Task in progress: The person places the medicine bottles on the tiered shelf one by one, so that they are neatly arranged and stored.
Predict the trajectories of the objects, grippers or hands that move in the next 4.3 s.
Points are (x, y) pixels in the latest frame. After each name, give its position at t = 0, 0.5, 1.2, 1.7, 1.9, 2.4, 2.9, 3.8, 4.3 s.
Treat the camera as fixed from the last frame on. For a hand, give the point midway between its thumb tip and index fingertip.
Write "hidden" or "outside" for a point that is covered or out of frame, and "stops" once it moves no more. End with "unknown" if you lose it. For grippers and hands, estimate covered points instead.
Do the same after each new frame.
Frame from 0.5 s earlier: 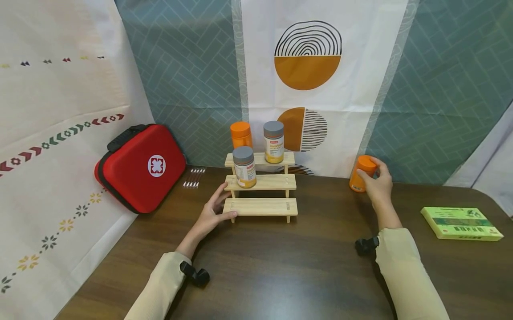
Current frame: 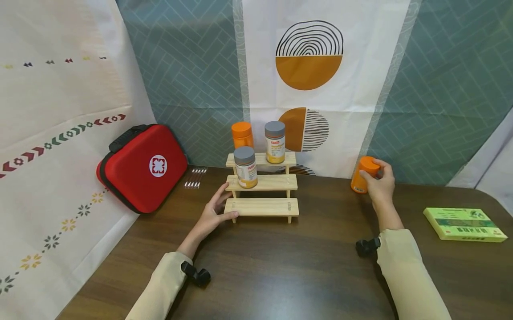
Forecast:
orange medicine bottle: (364, 175) (366, 175) (361, 168) (353, 162) (348, 162) (335, 161) (321, 164) (281, 167) (274, 168)
right hand: (367, 164) (368, 165) (366, 157) (358, 152) (353, 150) (339, 151) (323, 154) (280, 154) (273, 155)

